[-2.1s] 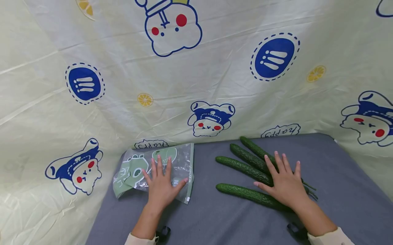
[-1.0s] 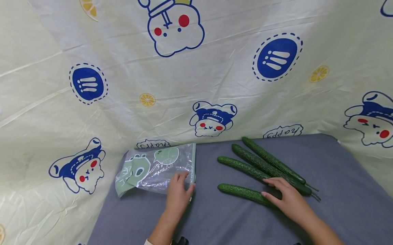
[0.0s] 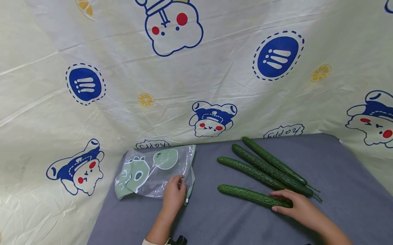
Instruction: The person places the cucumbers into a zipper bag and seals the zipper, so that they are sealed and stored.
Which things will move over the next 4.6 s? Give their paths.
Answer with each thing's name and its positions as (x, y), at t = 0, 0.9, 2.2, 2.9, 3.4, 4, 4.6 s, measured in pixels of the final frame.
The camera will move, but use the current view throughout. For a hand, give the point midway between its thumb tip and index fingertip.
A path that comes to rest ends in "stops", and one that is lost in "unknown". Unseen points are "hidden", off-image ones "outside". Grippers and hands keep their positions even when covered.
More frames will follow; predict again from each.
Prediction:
clear zipper bag with green cartoon print: (157, 172) (159, 176) (173, 181) (175, 186) stops
long green cucumber: (255, 197) (249, 193) (230, 192) (217, 192) (218, 194) (212, 191) (207, 191)
left hand: (191, 179) (190, 180) (205, 182) (209, 185) stops
right hand: (275, 199) (271, 196) (250, 193) (239, 193) (245, 192) (238, 189) (230, 188)

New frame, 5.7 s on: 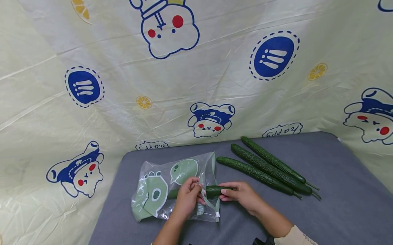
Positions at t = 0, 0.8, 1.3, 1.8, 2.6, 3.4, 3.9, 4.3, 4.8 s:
clear zipper bag with green cartoon print: (177, 188) (176, 189) (178, 192) (176, 194) (171, 196) stops
long green cucumber: (200, 192) (192, 194) (184, 198) (181, 201) (175, 204) stops
right hand: (227, 187) (224, 188) (216, 187) (214, 192) (211, 196) (230, 179) (247, 172) (261, 170) (271, 169)

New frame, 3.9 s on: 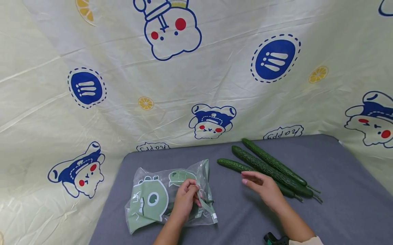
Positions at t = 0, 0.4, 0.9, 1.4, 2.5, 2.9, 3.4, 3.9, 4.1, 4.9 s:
long green cucumber: (254, 173) (254, 173) (254, 173) (255, 177) (249, 185) (249, 185) (248, 185) (250, 189) (250, 190) (240, 198)
right hand: (248, 174) (262, 172) (272, 171) (271, 177) (269, 187) (268, 188) (268, 188) (273, 193) (272, 194) (263, 197)

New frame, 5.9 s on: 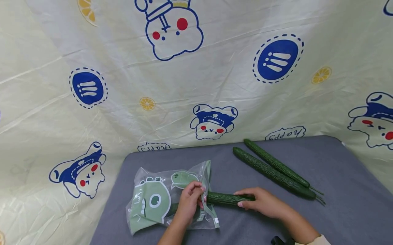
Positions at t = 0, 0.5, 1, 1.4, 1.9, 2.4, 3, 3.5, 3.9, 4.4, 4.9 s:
long green cucumber: (218, 199) (218, 199) (215, 197) (208, 196) (207, 196) (205, 195) (197, 197) (196, 196) (192, 195) (183, 195) (181, 195)
right hand: (241, 197) (246, 201) (243, 196) (236, 193) (235, 194) (236, 191) (226, 194) (226, 193) (223, 191) (216, 193) (216, 193)

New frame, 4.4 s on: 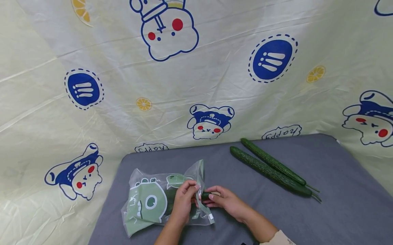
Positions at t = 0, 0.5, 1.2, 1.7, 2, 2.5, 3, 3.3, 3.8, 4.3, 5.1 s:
long green cucumber: (181, 195) (179, 195) (173, 195) (169, 196) stops
right hand: (214, 192) (213, 193) (207, 193) (206, 196) (203, 198) (202, 197) (211, 196) (219, 189) (235, 177) (252, 170) (277, 164)

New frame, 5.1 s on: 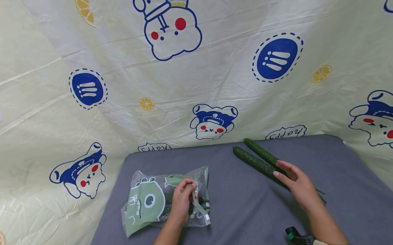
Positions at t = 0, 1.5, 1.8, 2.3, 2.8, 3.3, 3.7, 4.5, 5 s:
long green cucumber: (272, 173) (272, 170) (272, 170) (272, 169) (267, 169) (259, 171) (254, 180) (245, 193) (238, 193)
right hand: (281, 165) (287, 175) (288, 176) (289, 175) (283, 173) (278, 176) (278, 183) (269, 191) (265, 191)

